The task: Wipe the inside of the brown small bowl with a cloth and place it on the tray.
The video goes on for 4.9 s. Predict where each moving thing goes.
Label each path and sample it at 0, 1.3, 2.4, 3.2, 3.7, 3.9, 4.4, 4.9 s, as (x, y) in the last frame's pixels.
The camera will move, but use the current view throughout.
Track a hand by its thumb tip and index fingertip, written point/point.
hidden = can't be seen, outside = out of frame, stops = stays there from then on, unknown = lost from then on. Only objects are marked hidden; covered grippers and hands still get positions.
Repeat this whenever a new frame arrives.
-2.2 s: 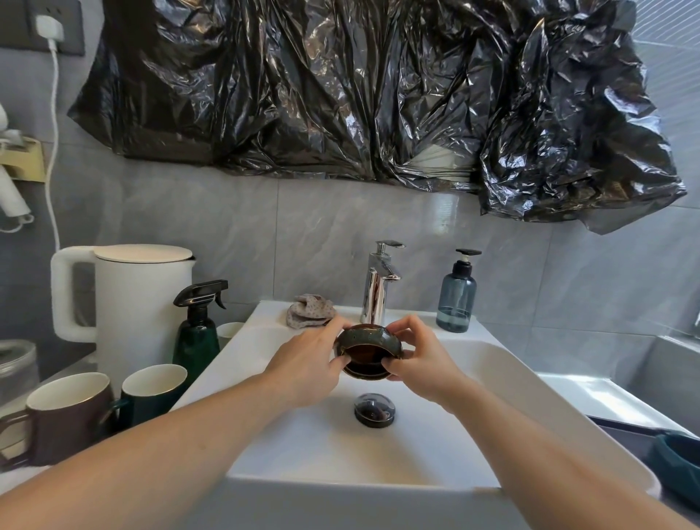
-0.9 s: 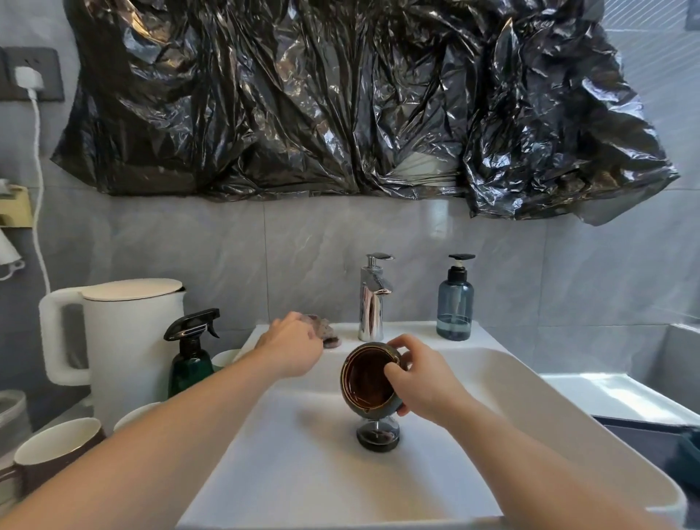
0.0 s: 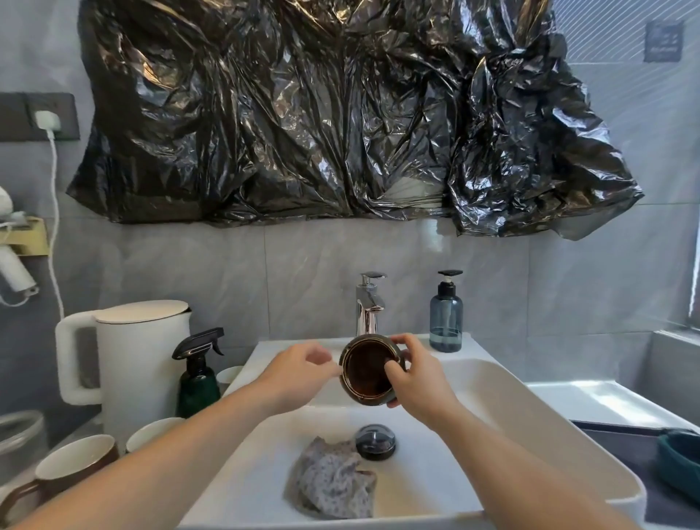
small brown ceramic bowl: (370, 369) (333, 357) (350, 381) (347, 372) (336, 363) (341, 367) (342, 368) (336, 362)
grey speckled cloth: (332, 479) (372, 401) (355, 367) (351, 374) (335, 384) (344, 382) (350, 404) (348, 378)
left hand: (342, 363)/(334, 362) (342, 359)/(320, 349) (344, 352)/(353, 376) (335, 343)/(335, 364) (319, 335)/(322, 360) (330, 343)/(328, 362) (330, 342)/(334, 363) (323, 334)/(322, 361)
right hand: (391, 363)/(384, 344) (381, 381)/(378, 389) (357, 375)/(348, 379) (365, 388)/(357, 390) (354, 396)/(327, 393) (359, 395)/(348, 401) (347, 402)/(315, 380) (356, 381)/(334, 369)

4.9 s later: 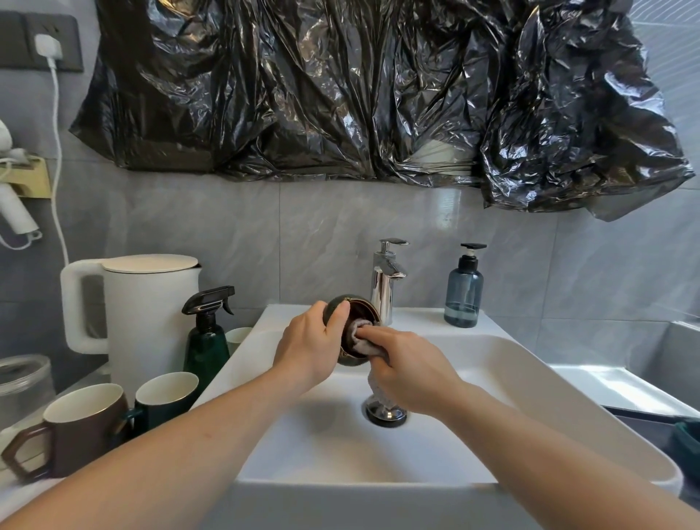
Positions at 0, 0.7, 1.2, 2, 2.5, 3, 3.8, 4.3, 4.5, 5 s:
small brown ceramic bowl: (353, 328) (360, 341) (361, 323) (359, 329) (361, 327) (357, 317) (365, 363) (362, 343) (352, 325) (365, 347)
grey speckled cloth: (365, 344) (396, 320) (394, 367) (397, 371) (386, 359) (385, 376) (365, 316) (377, 313) (382, 393) (397, 395)
left hand: (342, 298)/(338, 326) (361, 323)/(344, 329) (341, 311)/(341, 305) (338, 313)/(342, 313) (341, 314)/(344, 311) (334, 304)/(340, 304) (356, 324)/(360, 314) (343, 319)/(346, 316) (322, 308)/(330, 305) (352, 317)/(352, 320)
right hand: (374, 348)/(352, 334) (410, 311)/(390, 299) (390, 330)/(378, 336) (389, 313)/(388, 330) (386, 310)/(373, 308) (386, 311)/(372, 317) (365, 325)/(350, 302) (372, 321)/(360, 294) (373, 327)/(362, 325) (379, 319)/(363, 308)

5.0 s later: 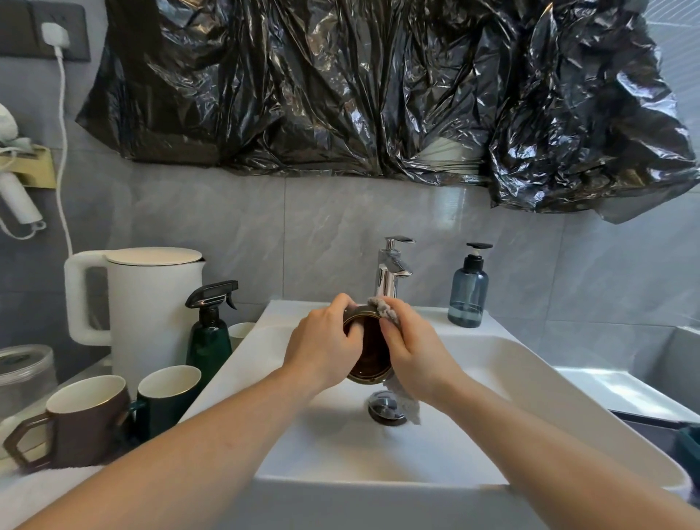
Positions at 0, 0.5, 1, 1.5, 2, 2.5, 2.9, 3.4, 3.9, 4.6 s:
small brown ceramic bowl: (369, 344) (352, 320) (358, 326) (369, 356) (371, 349) (367, 339) (358, 323) (374, 332) (362, 338) (360, 325)
grey speckled cloth: (400, 393) (380, 386) (384, 388) (393, 393) (372, 307) (398, 397) (382, 391) (418, 398) (417, 385) (399, 387)
left hand: (357, 314)/(357, 317) (325, 296)/(335, 305) (335, 299)/(342, 308) (359, 322)/(364, 320) (358, 318)/(362, 315) (346, 314)/(354, 316) (333, 304)/(343, 307) (366, 305)/(361, 311) (350, 306)/(354, 305) (339, 302)/(344, 307)
right hand: (384, 317)/(368, 305) (377, 320)/(364, 306) (381, 318)/(370, 297) (375, 315)/(362, 298) (379, 317)/(364, 298) (383, 317)/(366, 305) (383, 320)/(377, 338) (394, 309)/(386, 315) (365, 298)/(351, 290) (377, 310)/(361, 300)

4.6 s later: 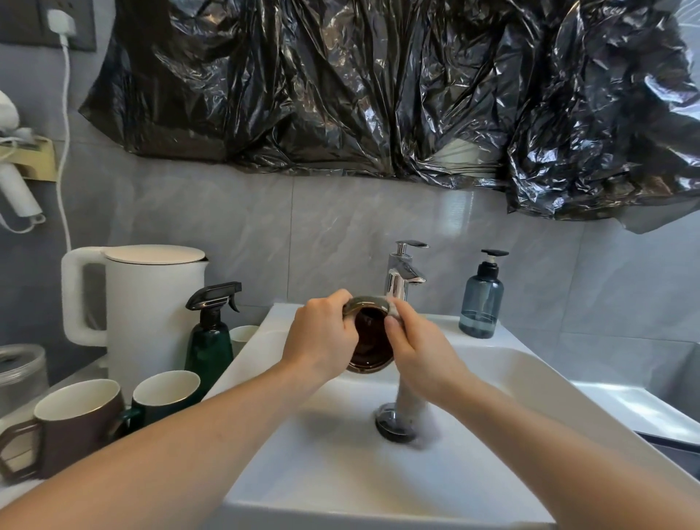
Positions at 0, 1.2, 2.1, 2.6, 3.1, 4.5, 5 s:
small brown ceramic bowl: (370, 333) (380, 346) (374, 338) (368, 332) (381, 355) (366, 326) (376, 349)
grey speckled cloth: (410, 402) (422, 399) (383, 395) (371, 392) (417, 408) (381, 397) (418, 416)
left hand: (348, 308)/(353, 314) (363, 314)/(360, 327) (353, 310)/(353, 320) (348, 306)/(348, 323) (365, 324)/(368, 335) (345, 299)/(351, 310) (363, 317)/(361, 330)
right hand: (389, 318)/(372, 307) (390, 311)/(375, 302) (391, 321)/(376, 304) (390, 318)/(391, 335) (396, 319)/(377, 307) (385, 315)/(383, 333) (388, 317)/(384, 326)

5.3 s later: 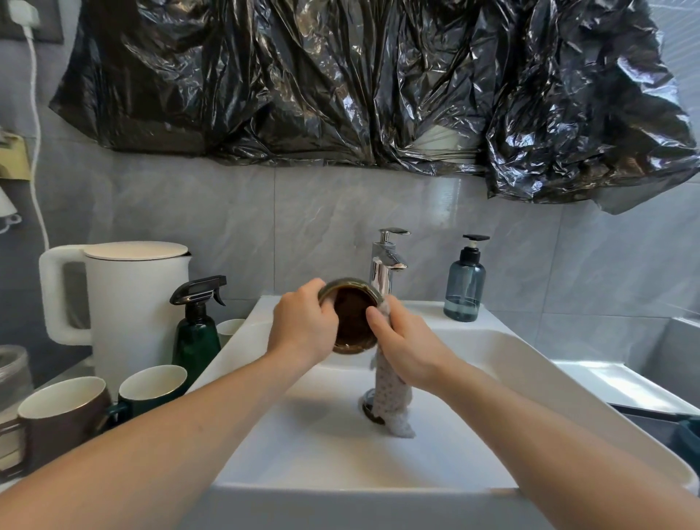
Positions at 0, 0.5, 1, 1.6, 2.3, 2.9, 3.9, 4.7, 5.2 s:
small brown ceramic bowl: (351, 316) (356, 324) (367, 333) (349, 319) (357, 322) (361, 323) (347, 317) (341, 314) (366, 345)
grey speckled cloth: (392, 391) (402, 392) (411, 396) (382, 392) (396, 396) (407, 394) (396, 397) (384, 398) (403, 400)
left hand: (329, 289)/(332, 303) (336, 295)/(340, 307) (355, 318)/(355, 322) (328, 291)/(332, 308) (338, 292)/(343, 306) (349, 300)/(349, 309) (325, 294)/(332, 303) (319, 294)/(326, 299) (351, 318)/(352, 322)
right hand: (367, 307)/(369, 323) (371, 302)/(363, 304) (377, 302)/(374, 310) (366, 308)/(361, 321) (372, 300)/(369, 279) (380, 296)/(369, 301) (364, 313)/(358, 292) (352, 315)/(352, 313) (369, 304)/(365, 308)

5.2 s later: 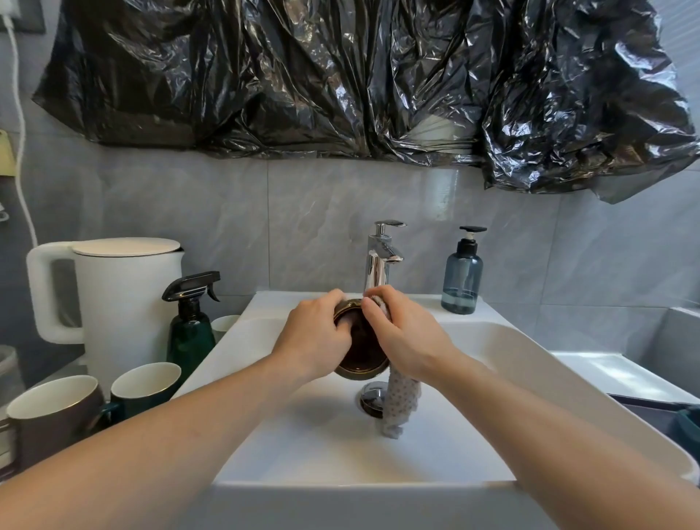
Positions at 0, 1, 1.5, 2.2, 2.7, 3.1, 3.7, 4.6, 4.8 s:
small brown ceramic bowl: (362, 339) (353, 310) (356, 323) (339, 299) (354, 309) (345, 297) (326, 288) (352, 312) (366, 345)
grey speckled cloth: (400, 393) (390, 382) (391, 380) (378, 390) (390, 382) (377, 383) (363, 351) (377, 357) (401, 374)
left hand: (347, 312)/(348, 316) (340, 299)/(341, 300) (343, 297)/(341, 306) (319, 282)/(324, 286) (354, 304)/(345, 303) (324, 288)/(332, 301) (314, 295)/(317, 302) (337, 317)/(346, 324) (355, 327)/(357, 337)
right hand: (365, 297)/(361, 301) (373, 294)/(366, 299) (374, 289)/(361, 302) (352, 305)/(348, 323) (383, 287)/(376, 307) (358, 295)/(360, 284) (369, 305)/(366, 272) (382, 287)/(373, 268) (381, 296)/(360, 294)

